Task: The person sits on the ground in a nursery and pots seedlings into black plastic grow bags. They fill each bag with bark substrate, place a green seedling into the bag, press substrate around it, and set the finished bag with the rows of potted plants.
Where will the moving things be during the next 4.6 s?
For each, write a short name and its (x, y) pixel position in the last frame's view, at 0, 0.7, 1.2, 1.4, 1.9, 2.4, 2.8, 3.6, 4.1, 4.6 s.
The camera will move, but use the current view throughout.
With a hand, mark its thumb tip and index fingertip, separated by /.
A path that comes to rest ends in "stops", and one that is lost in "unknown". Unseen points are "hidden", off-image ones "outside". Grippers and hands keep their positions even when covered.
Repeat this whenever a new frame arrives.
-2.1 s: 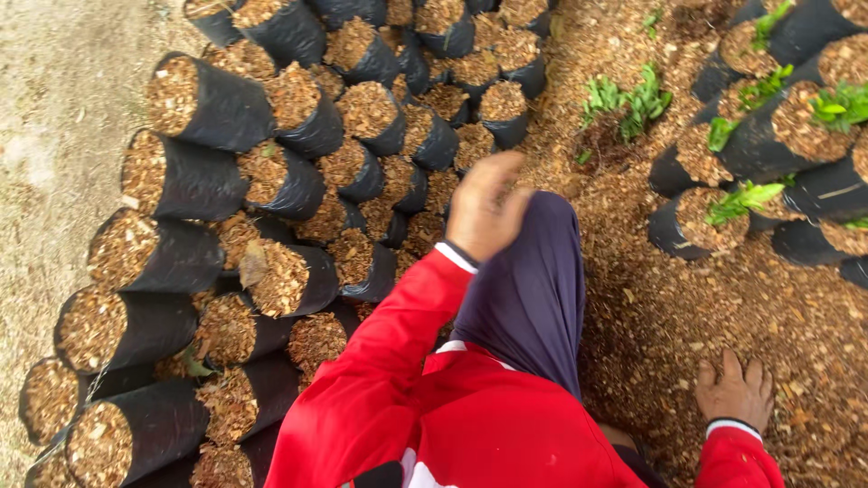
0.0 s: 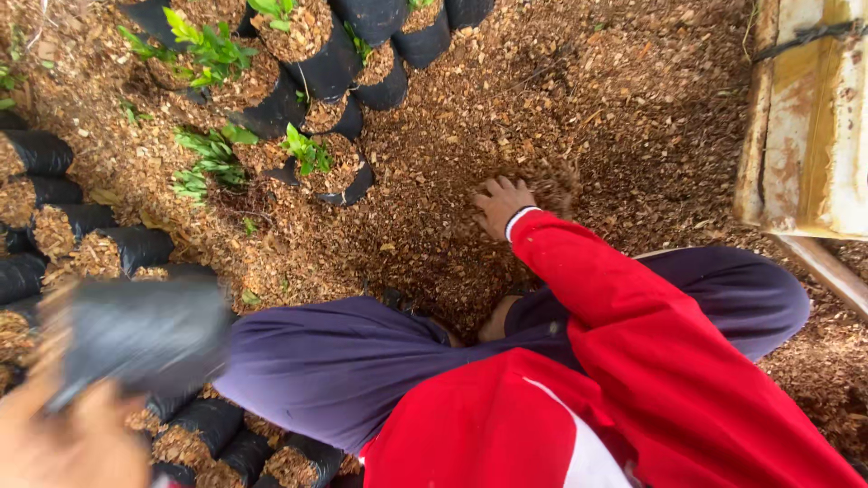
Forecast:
black plastic grow bag filled with bark: (133, 339) (449, 192) (443, 186) (444, 185) (442, 197) (441, 188) (429, 170) stops
left hand: (159, 356)/(118, 353) (446, 214)/(430, 201) (436, 186)/(415, 170) (439, 187)/(419, 166) (417, 187)/(421, 195) (412, 166)/(396, 145) (211, 214)/(185, 203) (226, 149)/(210, 134) (208, 143)/(200, 134) (172, 159)/(143, 164)
right hand: (473, 219)/(473, 196) (466, 189)/(481, 177) (458, 187)/(466, 154) (456, 204)/(460, 171) (446, 218)/(451, 182) (459, 204)/(463, 172) (443, 189)/(447, 151) (444, 183)/(450, 148) (443, 183)/(450, 148) (439, 184)/(442, 148)

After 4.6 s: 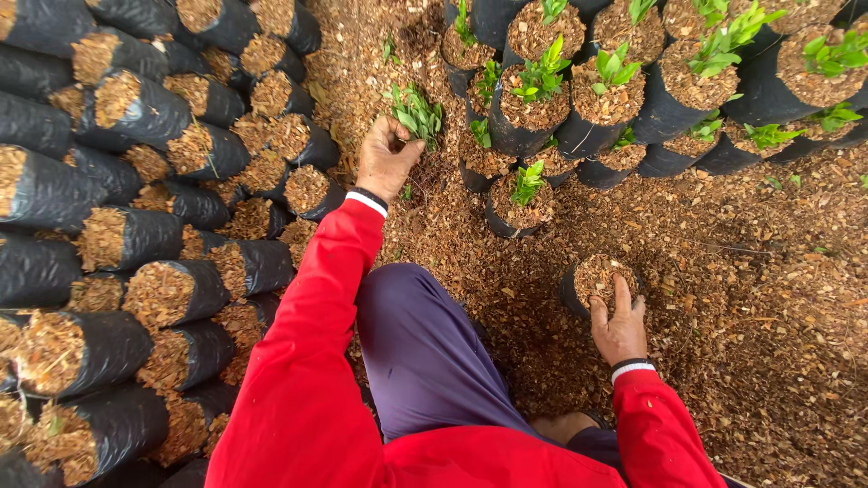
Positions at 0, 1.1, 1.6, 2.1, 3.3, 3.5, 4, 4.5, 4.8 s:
black plastic grow bag filled with bark: (599, 286) (599, 286) (599, 286) (585, 310) (586, 317) (589, 318) (599, 325) stops
small green seedling: (403, 127) (535, 245) (518, 284) (533, 290) (567, 296) (574, 299) (588, 314) (584, 339) (590, 338)
left hand: (424, 142)/(406, 134) (543, 259)/(538, 247) (538, 290)/(533, 287) (555, 296)/(554, 294) (590, 300)/(581, 295) (593, 306)/(588, 299) (573, 324)/(588, 305) (580, 338)/(589, 326) (578, 334)/(591, 326)
right hand: (594, 300)/(618, 273) (586, 270)/(601, 241) (571, 326)/(610, 290) (571, 351)/(610, 318) (580, 348)/(602, 326) (585, 350)/(595, 327) (638, 364)/(671, 336) (636, 373)/(653, 349) (620, 348)/(648, 309)

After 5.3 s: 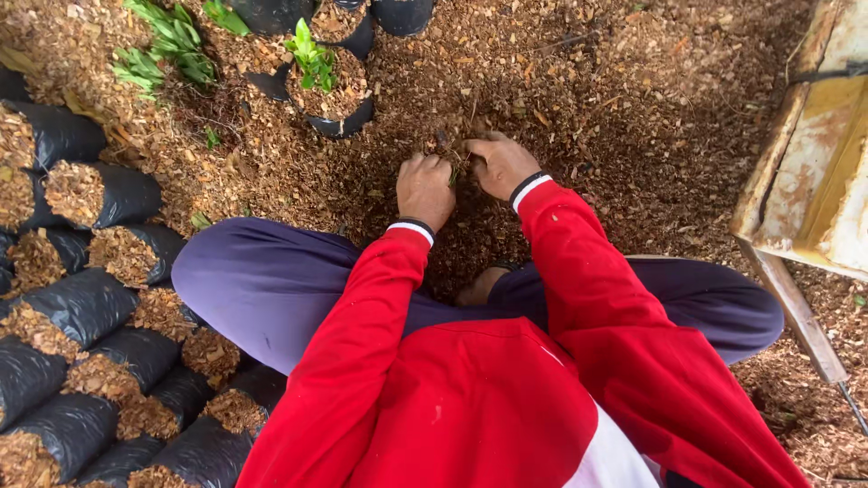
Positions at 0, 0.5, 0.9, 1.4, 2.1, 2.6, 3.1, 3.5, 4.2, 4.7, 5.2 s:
small green seedling: (452, 178) (453, 178) (455, 172) (457, 164) (457, 164) (463, 162) (454, 149) (464, 147) (456, 160) (460, 159) (465, 152)
left hand: (439, 181)/(444, 170) (450, 182)/(448, 162) (446, 182)/(451, 161) (445, 137)/(430, 114) (431, 140)/(413, 139) (437, 118)/(427, 116) (425, 138)/(404, 139) (436, 127)/(431, 100) (462, 163)/(460, 151) (431, 125)/(425, 113) (441, 130)/(420, 120)
right hand: (481, 162)/(470, 147) (504, 182)/(500, 139) (496, 178)/(468, 145) (533, 129)/(556, 84) (498, 137)/(497, 114) (489, 157)/(476, 129) (500, 197)/(491, 158) (496, 160)/(500, 119) (498, 178)/(512, 159) (474, 158)/(468, 141) (491, 146)/(492, 136)

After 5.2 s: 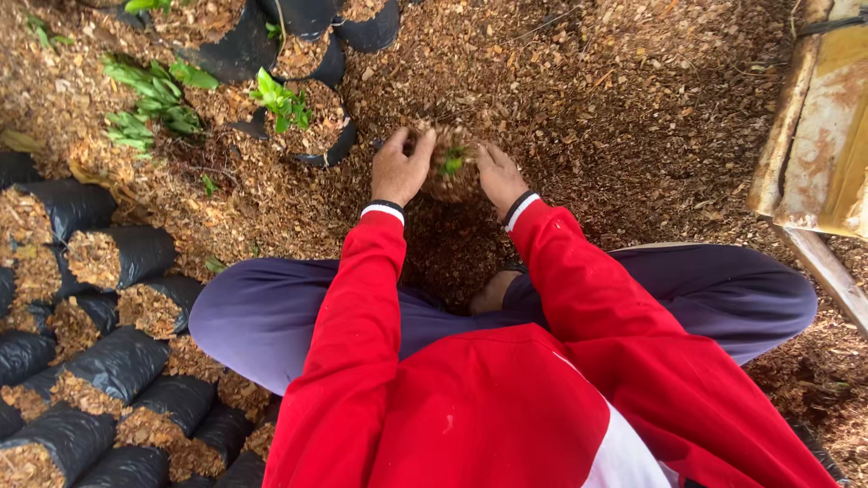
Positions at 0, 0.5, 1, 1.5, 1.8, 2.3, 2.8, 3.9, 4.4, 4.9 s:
black plastic grow bag filled with bark: (452, 167) (449, 169) (444, 162) (461, 174) (456, 176) (436, 153) (428, 143) (430, 147) (428, 141) (437, 150)
left hand: (428, 138)/(406, 129) (429, 138)/(424, 136) (423, 136)/(408, 129) (452, 145)/(446, 135) (444, 137)/(443, 132) (416, 139)/(410, 122) (413, 139)/(389, 125) (418, 162)/(395, 145) (404, 143)/(384, 134) (410, 129)/(405, 121)
right hand: (483, 144)/(484, 132) (485, 176)/(456, 150) (504, 170)/(492, 151) (525, 154)/(542, 119) (494, 176)/(470, 148) (485, 147)/(462, 108) (469, 143)/(449, 109) (473, 103)/(441, 84) (470, 121)/(463, 86) (472, 125)/(431, 113)

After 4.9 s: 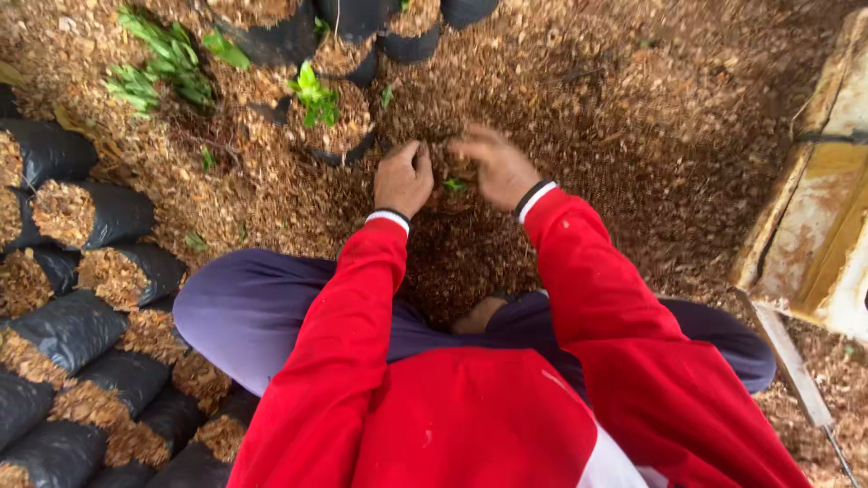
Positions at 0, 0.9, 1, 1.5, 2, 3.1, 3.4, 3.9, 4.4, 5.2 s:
black plastic grow bag filled with bark: (449, 176) (446, 180) (448, 178) (442, 182) (451, 183) (444, 190) (444, 190) (436, 182) stops
small green seedling: (454, 184) (454, 184) (454, 184) (454, 184) (454, 184) (454, 184) (454, 184) (436, 186) (428, 184) (450, 189)
left hand: (428, 151)/(423, 141) (421, 151)/(417, 137) (422, 152)/(422, 136) (414, 163)/(413, 148) (430, 156)/(433, 145) (451, 196)/(447, 192) (422, 165)/(420, 155) (433, 166)/(400, 141) (415, 154)/(409, 150) (410, 157)/(409, 153)
right hand: (488, 161)/(452, 141) (492, 191)/(486, 166) (495, 183)/(479, 155) (501, 182)/(501, 137) (494, 185)/(463, 163) (482, 182)/(448, 160) (476, 189)/(454, 166) (480, 200)/(481, 164) (479, 188)/(463, 148) (456, 175)/(458, 144)

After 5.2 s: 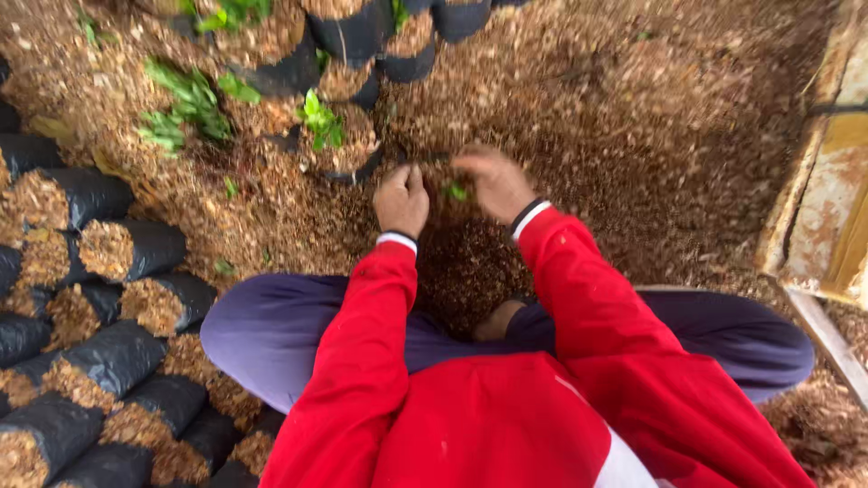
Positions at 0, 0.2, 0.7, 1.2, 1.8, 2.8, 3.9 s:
left hand: (419, 167)/(417, 163) (431, 170)/(416, 155) (435, 178)/(417, 162) (432, 173)/(414, 163) (439, 167)/(435, 156) (421, 181)/(421, 169) (457, 210)/(454, 201)
right hand: (466, 179)/(466, 149) (488, 209)/(483, 167) (498, 210)/(484, 173) (496, 185)/(495, 154) (489, 174)/(456, 142) (626, 120)/(625, 97) (480, 194)/(446, 163)

